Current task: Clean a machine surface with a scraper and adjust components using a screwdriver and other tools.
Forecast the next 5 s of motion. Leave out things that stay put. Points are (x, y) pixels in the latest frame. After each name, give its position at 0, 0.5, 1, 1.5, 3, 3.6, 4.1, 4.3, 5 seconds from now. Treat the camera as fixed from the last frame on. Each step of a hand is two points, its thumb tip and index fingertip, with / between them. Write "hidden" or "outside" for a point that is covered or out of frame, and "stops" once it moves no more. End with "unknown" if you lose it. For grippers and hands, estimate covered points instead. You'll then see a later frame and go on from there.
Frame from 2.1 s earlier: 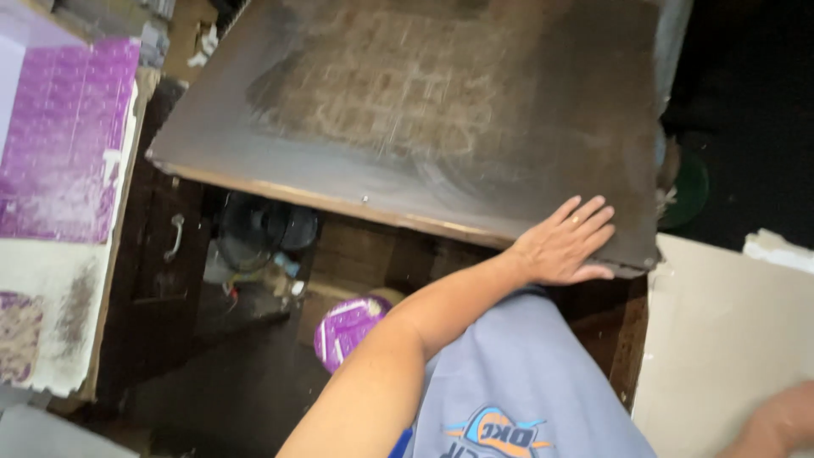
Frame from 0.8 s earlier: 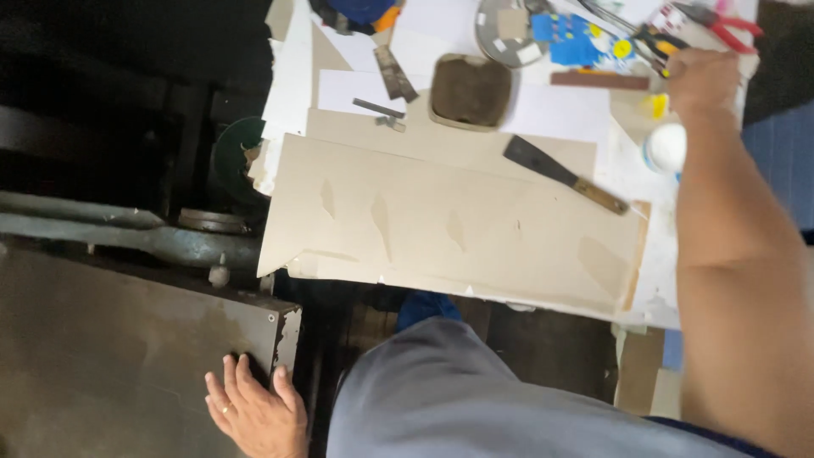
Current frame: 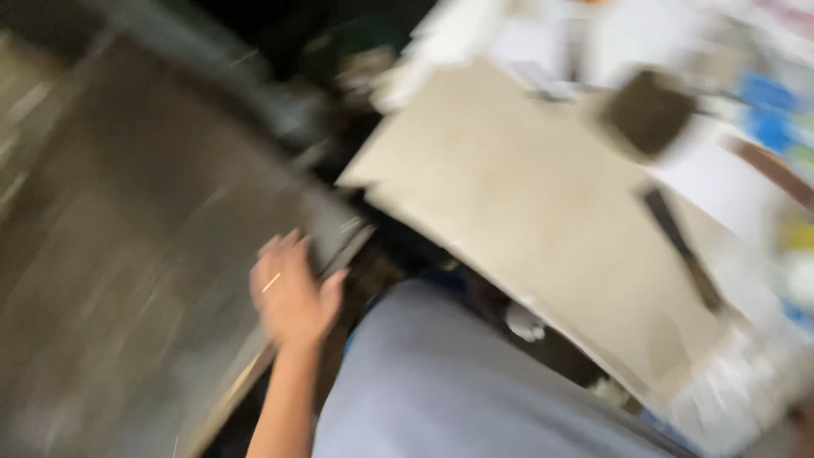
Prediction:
yellow and black Phillips screwdriver: (671, 145) (351, 272) (259, 216) (217, 228) (229, 204) (225, 202) (218, 214) (226, 205) (329, 191)
left hand: (335, 274)/(295, 242) (318, 290)/(301, 259) (303, 213)/(302, 199) (298, 208)/(302, 201) (276, 199)/(270, 197) (283, 201)/(264, 205) (296, 196)/(270, 200) (285, 210)/(268, 199) (319, 225)/(323, 216)

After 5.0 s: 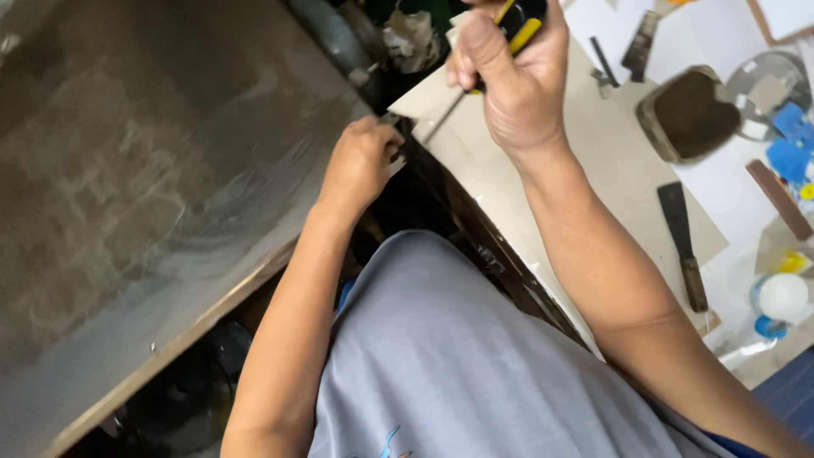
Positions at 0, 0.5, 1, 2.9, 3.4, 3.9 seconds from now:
yellow and black Phillips screwdriver: (481, 79) (534, 177) (517, 180) hidden hidden hidden
left hand: (392, 151)/(399, 142) (403, 145)/(387, 143) (477, 161)/(472, 163) (265, 427)/(251, 449) (259, 431)/(254, 450) outside
right hand: (473, 22)/(478, 26) (494, 151)/(499, 146) (483, 172)/(484, 165) unknown

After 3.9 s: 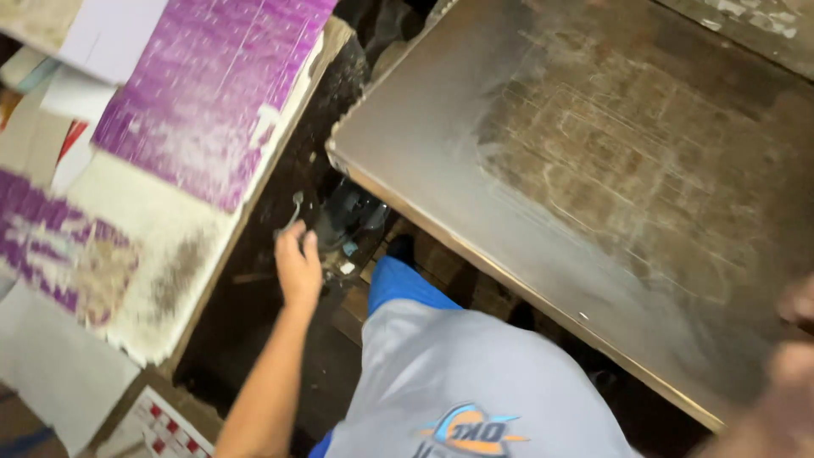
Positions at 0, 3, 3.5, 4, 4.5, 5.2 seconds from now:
left hand: (314, 236)/(304, 225) (311, 63)/(318, 59) (317, 57)/(317, 43) (324, 49)/(328, 40) (333, 57)/(320, 53) (331, 80)/(335, 74)

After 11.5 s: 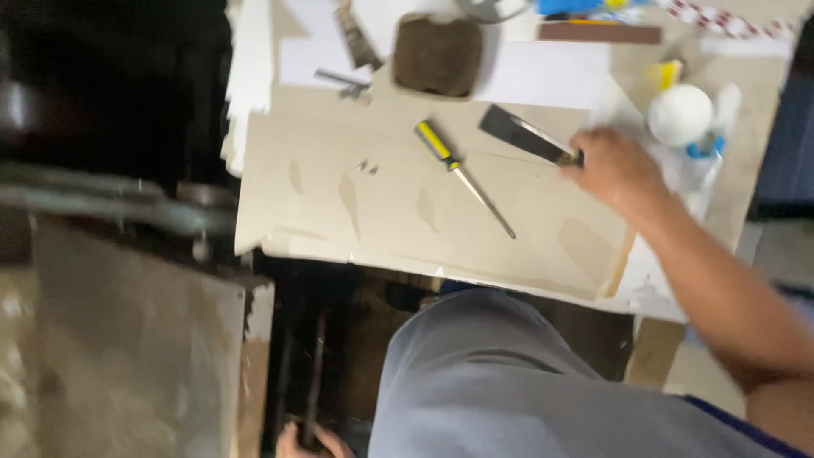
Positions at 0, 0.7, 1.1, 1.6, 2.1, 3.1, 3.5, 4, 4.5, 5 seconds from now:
black-handled flathead screwdriver with yellow band: (566, 154) (364, 370) outside (301, 348) (285, 328) (267, 351) (244, 346) (248, 353) (266, 346) (473, 215)
scraper with wooden handle: (541, 145) (374, 422) outside outside (249, 456) (252, 410) (253, 400) (230, 392) (235, 372) (257, 386)
large metal machine plate: (121, 363) (121, 363) (121, 363) (121, 363) (121, 363) (121, 363) outside outside outside outside
right hand: (566, 171)/(580, 143) (374, 406)/(367, 375) outside (309, 370)/(302, 341) (300, 344)/(274, 315) (276, 365)/(250, 338) (253, 362)/(236, 332) (255, 363)/(232, 345) (283, 358)/(264, 335) (463, 230)/(486, 207)

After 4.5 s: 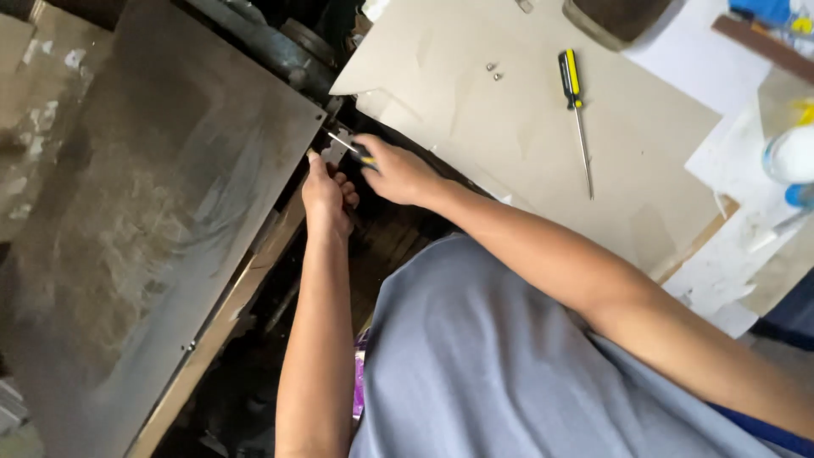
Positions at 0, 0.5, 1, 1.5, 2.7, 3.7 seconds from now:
yellow and black Phillips screwdriver: (576, 111) (589, 83) (419, 266) (254, 442) outside (154, 441)
black-handled flathead screwdriver with yellow band: (359, 151) (599, 123) (536, 166) (276, 441) outside (153, 441)
scraper with wooden handle: (318, 163) (341, 180) (341, 180) hidden hidden hidden
large metal machine plate: (140, 223) (142, 300) (142, 300) (142, 300) (81, 370) (124, 343)
left hand: (308, 151)/(335, 165) (310, 278)/(337, 267) (328, 363)/(337, 350) (265, 439)/(266, 425) outside (145, 450)/(148, 449)
right hand: (369, 170)/(360, 140) (581, 133)/(614, 120) (453, 159)/(451, 152) (286, 455)/(278, 441) outside (147, 454)/(161, 437)

